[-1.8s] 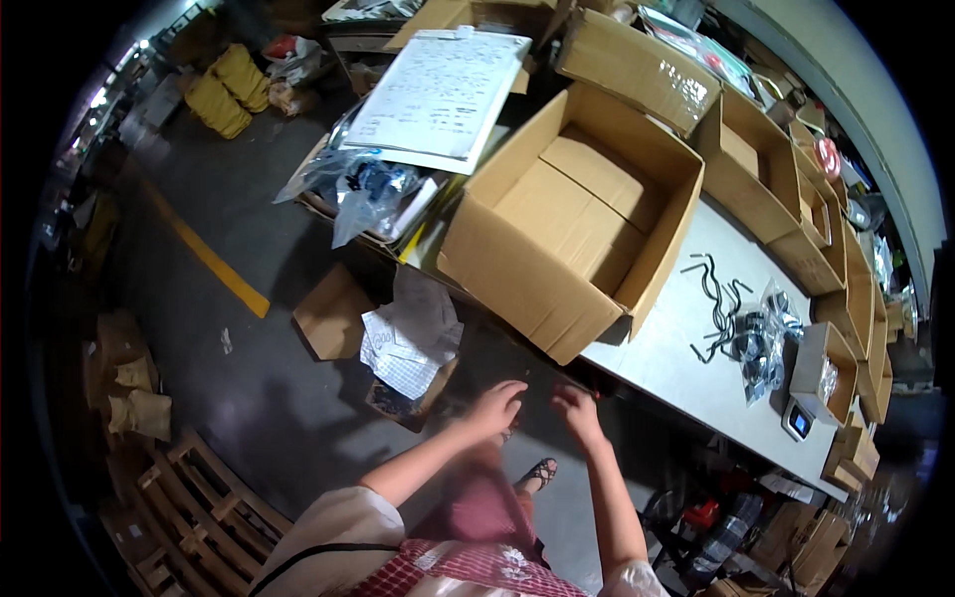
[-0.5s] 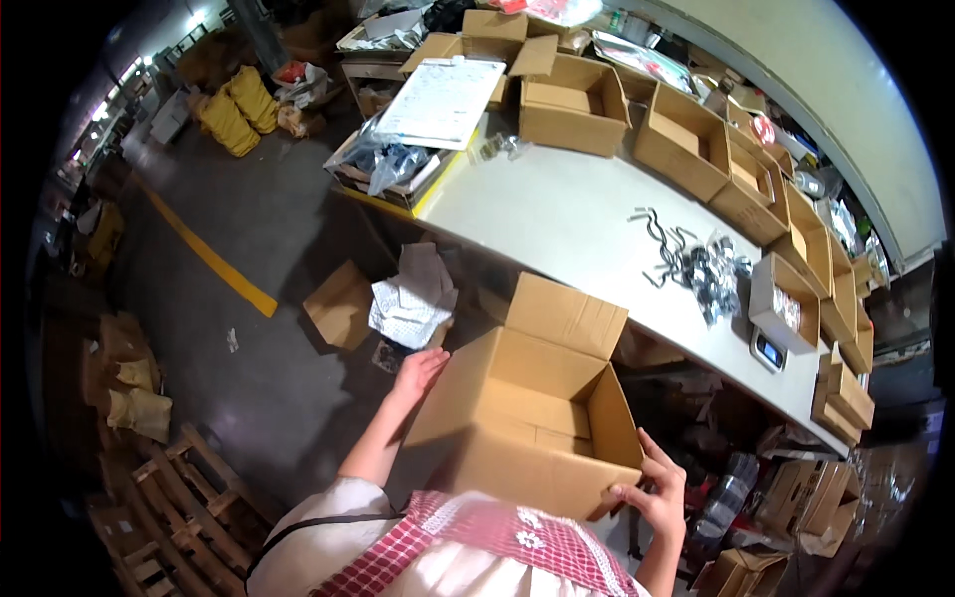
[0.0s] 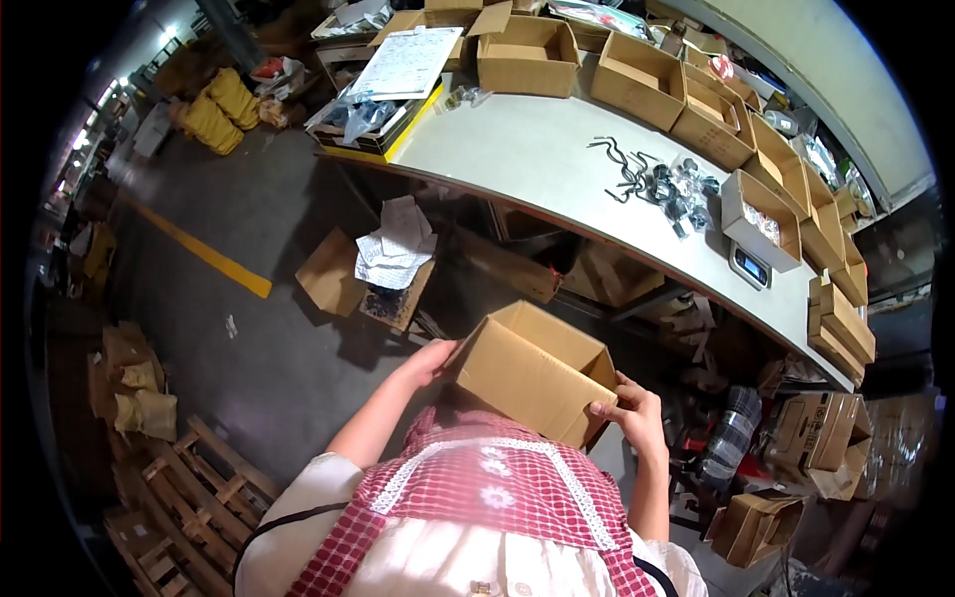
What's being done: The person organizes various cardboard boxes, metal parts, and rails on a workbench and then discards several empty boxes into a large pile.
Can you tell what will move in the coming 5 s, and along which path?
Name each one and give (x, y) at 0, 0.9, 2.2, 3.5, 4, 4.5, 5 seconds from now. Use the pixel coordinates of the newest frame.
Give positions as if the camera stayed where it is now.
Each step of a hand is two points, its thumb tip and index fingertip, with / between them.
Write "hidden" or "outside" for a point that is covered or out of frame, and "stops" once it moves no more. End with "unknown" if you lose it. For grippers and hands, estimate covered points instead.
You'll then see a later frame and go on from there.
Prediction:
large open cardboard box: (534, 373) (541, 352) hidden hidden hidden hidden hidden
small clear bag of metal parts: (466, 99) (466, 99) (466, 99) (446, 109) (460, 111) stops
bunch of black wire hooks: (622, 169) (622, 169) (622, 169) (622, 169) (622, 169) (618, 171) (589, 163)
clear bag of black casters: hidden (694, 170) (694, 170) (694, 170) (694, 170) (694, 170) (659, 159)
zip bag of black casters: (686, 215) (686, 215) (686, 215) (686, 215) (686, 215) (683, 207) (666, 208)
clear bag of black round parts: (661, 185) (661, 185) (661, 185) (661, 185) (661, 185) (661, 185) (618, 183)
clear bag of silver metal plates: hidden hidden hidden (682, 190) (682, 190) (680, 184) (643, 184)
left hand: (463, 336)/(471, 349) (504, 243)/(499, 251) (483, 270)/(484, 269) (448, 122)/(444, 114) (580, 156)/(585, 130) (623, 182)/(636, 161) (600, 172)/(614, 154)
right hand: (593, 409)/(607, 399) (558, 364)/(597, 360) (525, 279)/(528, 282) (603, 232)/(597, 238) (609, 226)/(602, 230) (689, 200)/(698, 189) (630, 166)/(657, 163)

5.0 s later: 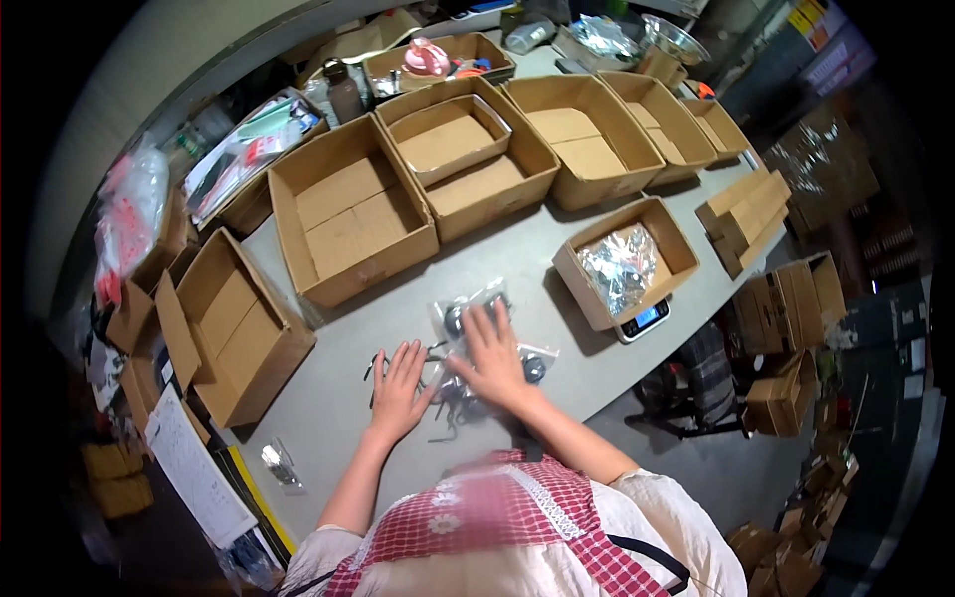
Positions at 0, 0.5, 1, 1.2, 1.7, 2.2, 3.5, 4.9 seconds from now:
small white-edged cardboard box: (449, 137) (449, 137) (449, 137) (449, 137) (449, 137) (441, 154) (462, 478) (417, 484)
worn open cardboard box: (658, 125) (658, 125) (658, 125) (673, 128) (680, 52) (599, 91) (589, 87) (617, 97)
bunch of black wire hooks: (410, 381) (405, 401) (388, 397) stops
clear bag of black casters: (470, 312) (445, 331) stops
zip bag of black casters: (525, 366) (501, 388) stops
clear bag of silver metal plates: (480, 358) (456, 378) stops
left hand: (432, 387)/(422, 351) (413, 326)/(410, 300) (480, 188)/(460, 192) (479, 200)/(468, 216) (479, 201)/(470, 209) (437, 191)/(432, 183) (498, 452)/(493, 452) (488, 457)/(483, 459)
right hand: (452, 359)/(472, 313) (569, 204)/(567, 165) (685, 194)/(667, 174) (678, 194)/(662, 183) (686, 137)/(677, 121) (614, 171)/(608, 157) (622, 158)/(614, 151) (640, 175)/(622, 161)

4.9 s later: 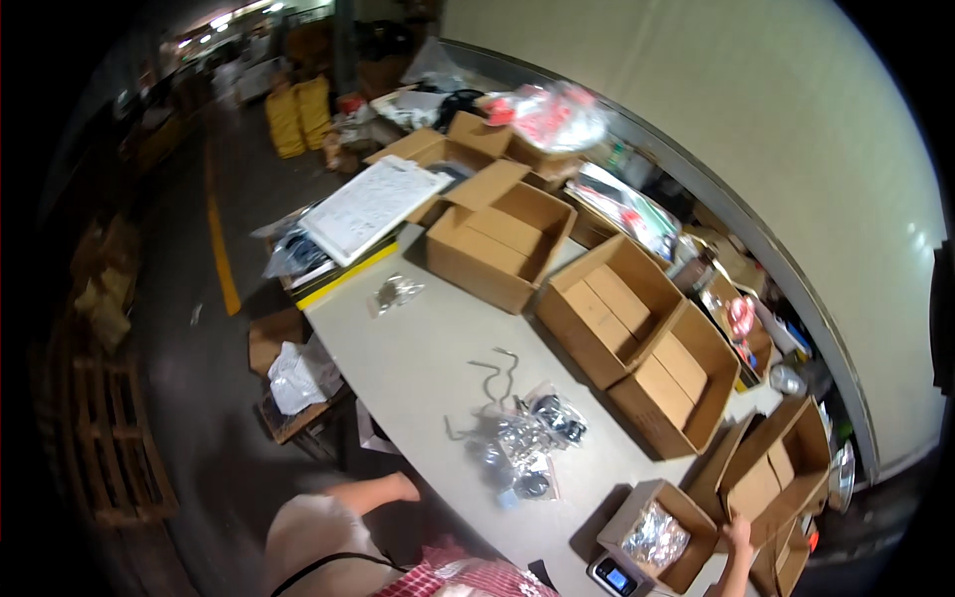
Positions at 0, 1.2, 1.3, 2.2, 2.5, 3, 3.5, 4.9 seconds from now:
cardboard box with one flap: (500, 239) (500, 239) (500, 239) (500, 239) (500, 239) (505, 237) (481, 232) hidden
open cardboard box with red print: (675, 381) (675, 381) (675, 381) (660, 421) (651, 418) (662, 431) (702, 435) outside
wide open cardboard box: (716, 466) (716, 466) (716, 466) (703, 375) (693, 364) (706, 378) (741, 376) (172, 596)
worn open cardboard box: (776, 470) (750, 352) (754, 356) (771, 381) (759, 375) (775, 387) (808, 290) (100, 536)
left hand: (415, 495)/(410, 491) (533, 310)/(546, 288) (531, 311)/(540, 291) (534, 310)/(535, 291) (529, 311)/(529, 292) (537, 318)/(536, 307) (503, 323)/(510, 311) unknown
right hand: (722, 527)/(726, 509) (680, 414)/(685, 397) (682, 420)/(692, 406) (709, 466)/(710, 469) (708, 459)/(702, 457) (713, 455)/(698, 454) (752, 477)/(745, 483) outside

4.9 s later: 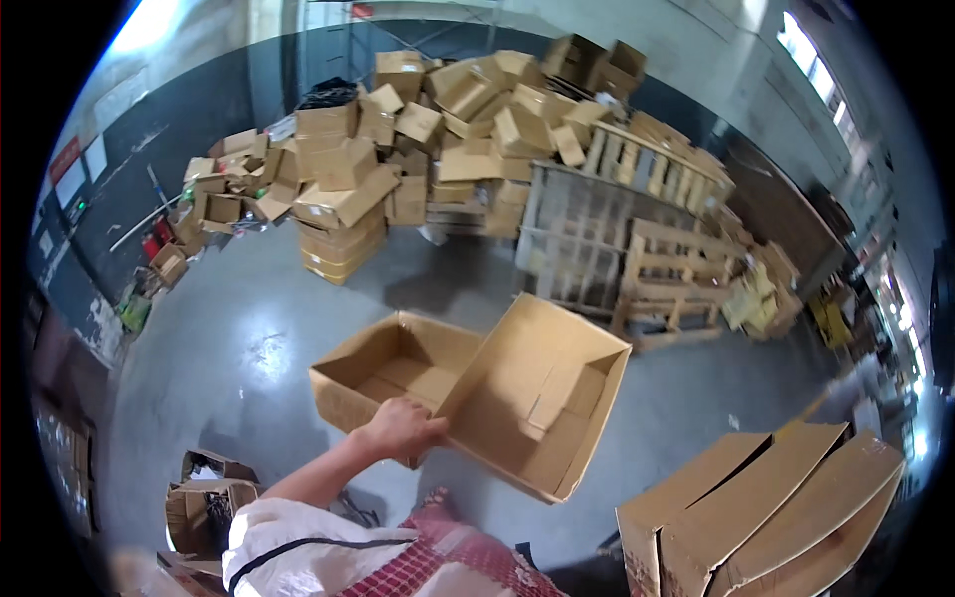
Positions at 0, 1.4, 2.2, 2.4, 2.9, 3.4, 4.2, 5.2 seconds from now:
cardboard box with one flap: (391, 373) (377, 132) (454, 56) (460, 54) (476, 59) hidden hidden hidden
square open cardboard box: (534, 394) (378, 135) (464, 84) (458, 82) (463, 53) (526, 41) (529, 128) hidden
open cardboard box with red print: (649, 530) (544, 136) (555, 85) (559, 101) (557, 86) (558, 79) (558, 79) hidden
wide open cardboard box: (731, 507) (558, 106) (558, 74) (554, 92) (545, 71) (545, 70) (544, 67) hidden
worn open cardboard box: (813, 522) (575, 77) (565, 46) (549, 67) (524, 60) (525, 57) (527, 54) hidden
left hand: (444, 443)/(437, 432) (373, 158)/(365, 154) (438, 82)/(440, 78) (441, 79)/(442, 75) (441, 65)/(443, 60) (492, 47)/(497, 42) (503, 94)/(511, 89) (525, 168)/(530, 173)
right hand: (676, 590)/(675, 578) (579, 152)/(576, 151) (580, 86)/(583, 85) (579, 99)/(578, 94) (560, 95)/(567, 91) (563, 98)/(565, 99) (559, 126)/(563, 130) (471, 91)/(469, 88)

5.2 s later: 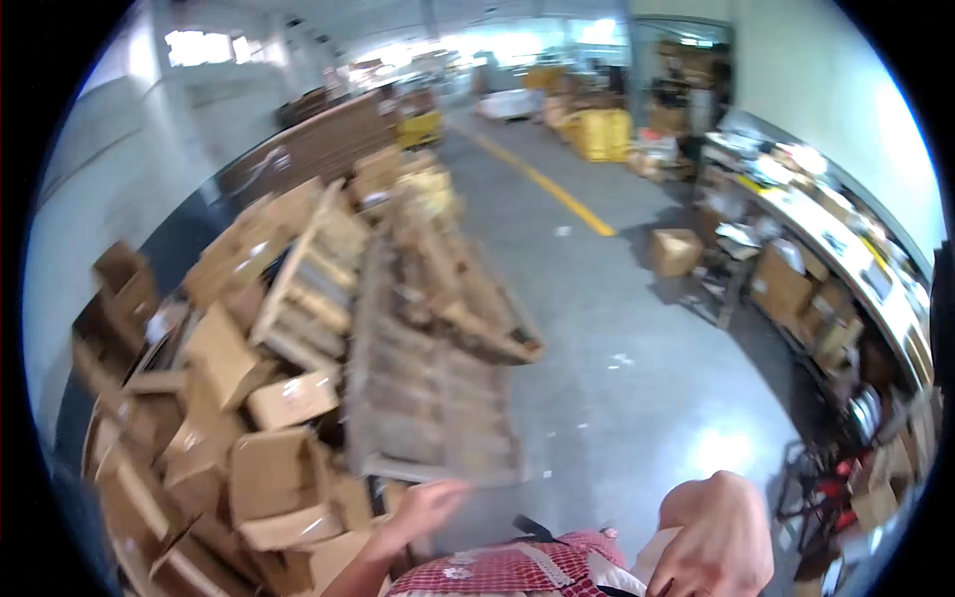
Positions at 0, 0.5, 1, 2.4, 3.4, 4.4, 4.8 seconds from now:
clear bag of black casters: hidden hidden hidden (827, 237) (827, 237) (828, 246) (852, 242)
zip bag of black casters: hidden hidden hidden (825, 252) (847, 257) (856, 260) (864, 280)
clear bag of black round parts: hidden hidden hidden (817, 242) (830, 242) (855, 260) (861, 279)
left hand: (458, 499)/(464, 487) (665, 466)/(672, 456) (711, 356)/(709, 355) (819, 246)/(813, 232) (829, 238)/(828, 240) (826, 247)/(827, 241) (854, 239)/(855, 247)
right hand: outside (723, 450)/(714, 444) (786, 351)/(785, 362) (824, 259)/(828, 249) (857, 262)/(846, 259) (861, 258)/(855, 266) (865, 275)/(863, 288)

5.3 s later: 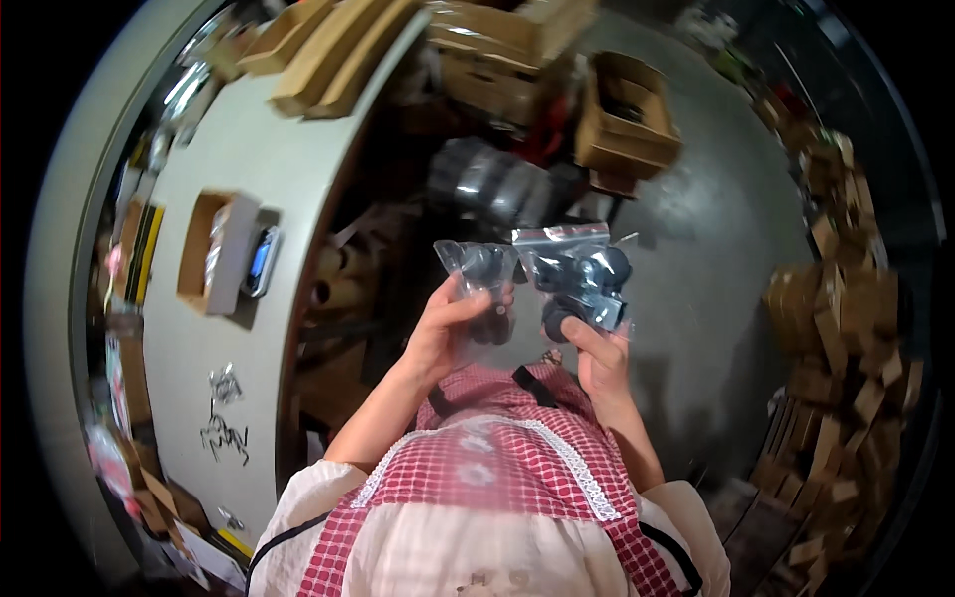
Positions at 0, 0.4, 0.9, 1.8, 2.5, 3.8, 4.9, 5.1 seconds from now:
clear bag of black casters: (480, 287) (667, 256) (745, 131) (715, 41) outside outside outside outside
zip bag of black casters: (577, 279) (712, 276) (769, 158) (727, 41) outside outside outside outside
clear bag of black round parts: (564, 310) (690, 293) (751, 167) (733, 51) outside outside outside outside
orange and blue tape dispenser: outside outside outside outside outside outside (277, 21) (277, 9)
left hand: (486, 294)/(498, 269) (693, 252)/(684, 249) (760, 152)/(751, 128) (727, 42)/(713, 39) outside outside outside outside
right hand: (567, 325)/(574, 282) (730, 284)/(714, 272) (769, 163)/(762, 157) (729, 46)/(721, 47) outside outside (279, 27)/(274, 27) outside/(306, 4)

